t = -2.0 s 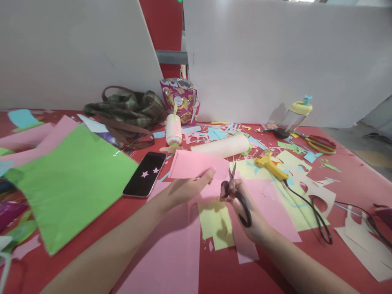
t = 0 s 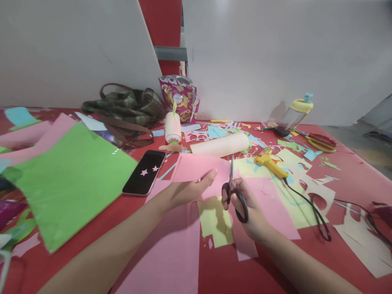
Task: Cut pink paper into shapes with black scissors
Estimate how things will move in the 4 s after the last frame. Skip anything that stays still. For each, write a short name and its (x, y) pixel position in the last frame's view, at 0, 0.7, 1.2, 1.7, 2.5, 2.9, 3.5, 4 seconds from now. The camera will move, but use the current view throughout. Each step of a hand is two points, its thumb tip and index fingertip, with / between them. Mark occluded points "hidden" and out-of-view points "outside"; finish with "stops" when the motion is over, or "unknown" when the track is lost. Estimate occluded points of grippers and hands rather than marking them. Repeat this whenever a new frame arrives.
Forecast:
black-handled scissors: (232, 188) (229, 191) (224, 197) (223, 198) (223, 198) (222, 201) (220, 204) (219, 206)
small pink paper strip: (202, 170) (196, 164) (190, 161) (191, 163) (193, 164) (189, 163) (187, 165) (186, 166)
left hand: (216, 173)/(211, 187) (209, 171)/(197, 181) (201, 172)/(194, 178) (201, 175)/(186, 187) (203, 177)/(189, 187) (199, 180)/(187, 188) (194, 185)/(176, 188) (195, 182)/(174, 186)
right hand: (233, 194)/(235, 193) (229, 197)/(234, 196) (225, 203)/(229, 200) (229, 207)/(228, 202) (228, 206)/(226, 201) (225, 211)/(227, 203) (223, 217)/(225, 205) (222, 220)/(224, 207)

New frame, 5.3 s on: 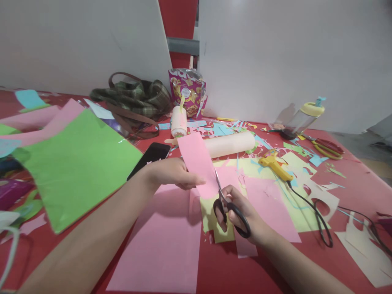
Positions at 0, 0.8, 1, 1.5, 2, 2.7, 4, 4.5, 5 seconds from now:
black-handled scissors: (224, 202) (223, 203) (223, 203) (222, 203) (224, 202) (226, 203) (225, 203) (230, 190) (241, 186)
small pink paper strip: (198, 164) (198, 164) (198, 164) (197, 164) (201, 168) (207, 175) (207, 174) (203, 160) (217, 191)
left hand: (207, 183)/(187, 185) (204, 184)/(186, 184) (204, 184)/(186, 184) (203, 182)/(184, 183) (205, 186)/(191, 185) (213, 192)/(192, 191) (213, 189)/(191, 188) (209, 167)/(190, 174) (219, 205)/(204, 201)
right hand: (230, 214)/(226, 205) (226, 217)/(227, 204) (226, 217)/(227, 205) (224, 218)/(226, 206) (231, 218)/(228, 207) (231, 214)/(227, 204) (228, 213)/(226, 204) (233, 194)/(232, 195) (228, 194)/(241, 188)

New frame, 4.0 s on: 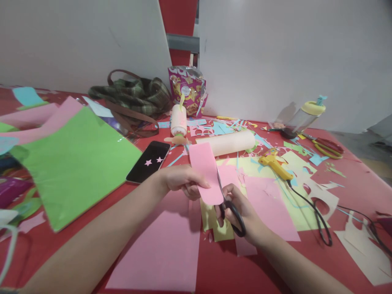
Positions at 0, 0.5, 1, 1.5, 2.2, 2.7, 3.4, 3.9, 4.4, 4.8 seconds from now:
black-handled scissors: (225, 202) (230, 189) (241, 185) (240, 188) (237, 186) (226, 197) (226, 196) (227, 197) stops
small pink paper strip: (206, 173) (202, 158) (216, 190) (221, 200) (215, 187) (205, 159) (209, 175) (212, 180) (213, 179) (213, 177)
left hand: (212, 188)/(190, 187) (209, 166)/(189, 172) (218, 204)/(203, 200) (224, 209)/(210, 212) (219, 182)/(200, 188) (208, 156)/(205, 160) (213, 171)/(204, 178) (214, 174)/(205, 180) (217, 175)/(209, 182) (219, 174)/(214, 180)
right hand: (227, 212)/(226, 202) (232, 193)/(232, 194) (227, 193)/(241, 187) (225, 195)/(240, 187) (224, 195)/(238, 189) (228, 201)/(230, 201) (230, 202)/(229, 202) (227, 203)/(227, 201) (228, 201)/(229, 201) (227, 202)/(230, 200)

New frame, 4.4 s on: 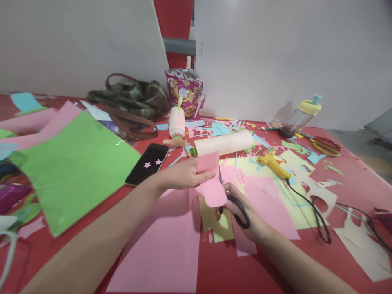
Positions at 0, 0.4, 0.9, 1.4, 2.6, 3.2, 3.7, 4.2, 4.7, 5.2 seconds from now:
black-handled scissors: (227, 196) (229, 197) (229, 197) (230, 199) (230, 200) (231, 202) (231, 203) (230, 202) (230, 195) (230, 194)
small pink paper strip: (211, 180) (211, 177) (211, 177) (212, 178) (211, 177) (211, 177) (210, 177) (210, 178) (215, 187) (215, 188)
left hand: (215, 175)/(208, 183) (217, 175)/(212, 181) (218, 175)/(211, 181) (219, 176)/(213, 183) (220, 176)/(212, 183) (216, 174)/(206, 182) (216, 174)/(205, 181) (215, 173)/(200, 180) (220, 182)/(206, 189) (221, 183)/(207, 188)
right hand: (226, 202)/(228, 201) (225, 202)/(229, 200) (225, 201)/(229, 200) (228, 201)/(228, 199) (224, 202)/(229, 200) (221, 203)/(229, 201) (219, 207)/(231, 202) (218, 205)/(231, 202) (232, 201)/(230, 197) (230, 199)/(230, 198)

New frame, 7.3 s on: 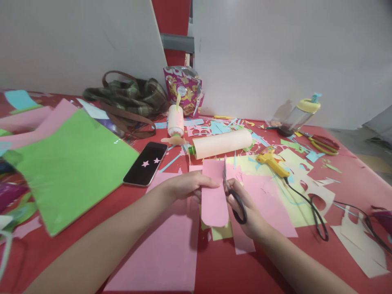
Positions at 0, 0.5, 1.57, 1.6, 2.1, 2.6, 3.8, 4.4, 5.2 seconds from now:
black-handled scissors: (229, 190) (229, 190) (229, 189) (229, 189) (228, 190) (239, 180) (240, 180) (225, 189) (223, 193)
small pink paper strip: (214, 193) (215, 195) (216, 195) (216, 195) (215, 200) (213, 204) (223, 182) (205, 166) (207, 171)
right hand: (229, 195)/(229, 195) (229, 193)/(229, 194) (228, 192)/(230, 196) (228, 192)/(230, 196) (225, 192)/(231, 195) (231, 187)/(241, 184) (231, 190)/(241, 182) (227, 199)/(229, 195) (227, 204)/(227, 198)

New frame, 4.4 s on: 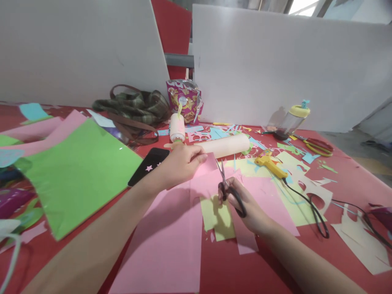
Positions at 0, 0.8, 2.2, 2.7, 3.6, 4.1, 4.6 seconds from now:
small pink paper strip: (206, 166) (209, 171) (208, 171) (207, 171) (207, 172) (210, 181) (210, 182)
left hand: (207, 157)/(201, 166) (210, 160)/(199, 171) (208, 160)/(200, 172) (208, 161)/(200, 172) (208, 162)/(201, 173) (216, 170)/(207, 182) (215, 170)/(205, 180)

